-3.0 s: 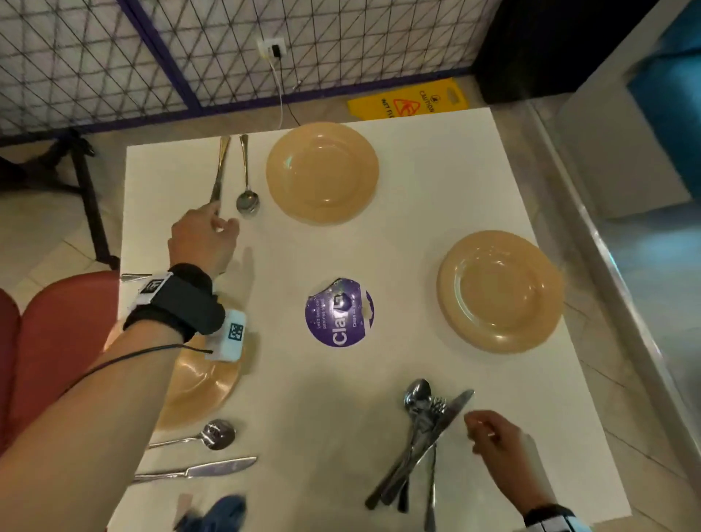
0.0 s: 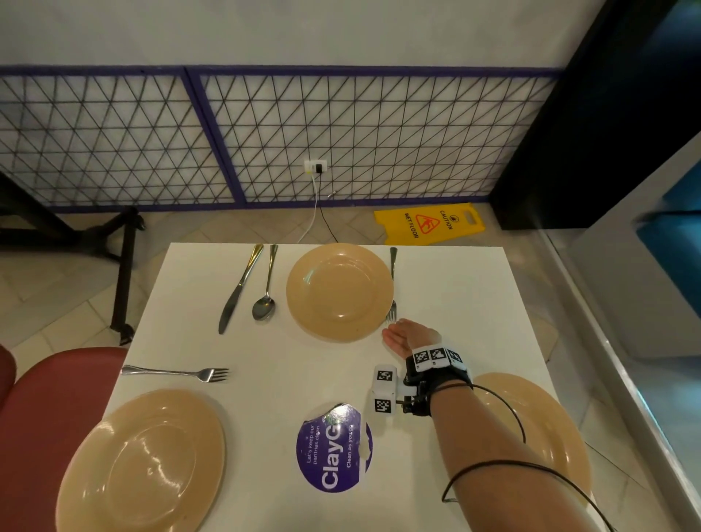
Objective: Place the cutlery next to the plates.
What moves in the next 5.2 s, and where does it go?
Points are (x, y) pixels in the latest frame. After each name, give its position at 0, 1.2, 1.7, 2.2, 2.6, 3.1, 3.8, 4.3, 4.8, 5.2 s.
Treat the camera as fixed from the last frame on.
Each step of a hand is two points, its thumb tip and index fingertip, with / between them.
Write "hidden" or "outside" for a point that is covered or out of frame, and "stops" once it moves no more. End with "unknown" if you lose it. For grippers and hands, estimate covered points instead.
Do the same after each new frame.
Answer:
metal spoon: outside outside outside outside outside outside outside (397, 436) (486, 355) (495, 360)

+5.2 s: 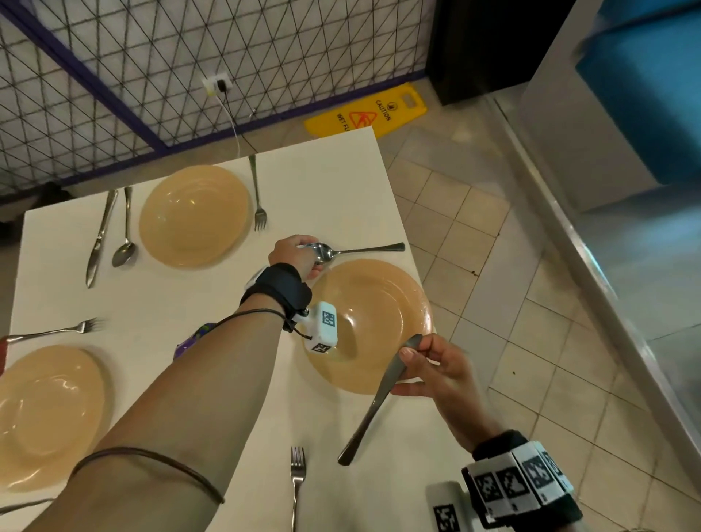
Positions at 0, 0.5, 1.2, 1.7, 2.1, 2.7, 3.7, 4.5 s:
metal table knife: (381, 397) (394, 393) (342, 347) (265, 250) (305, 230) (332, 236) stops
left hand: (320, 255)/(321, 242) (321, 256)/(325, 245) (357, 340)/(347, 339) (262, 249)/(269, 243) (244, 229)/(245, 224) (292, 241)/(296, 238) unknown
right hand: (408, 352)/(404, 359) (421, 347)/(418, 353) (346, 284)/(349, 289) (309, 299)/(313, 286) (353, 234)/(353, 226) (372, 235)/(374, 228) unknown

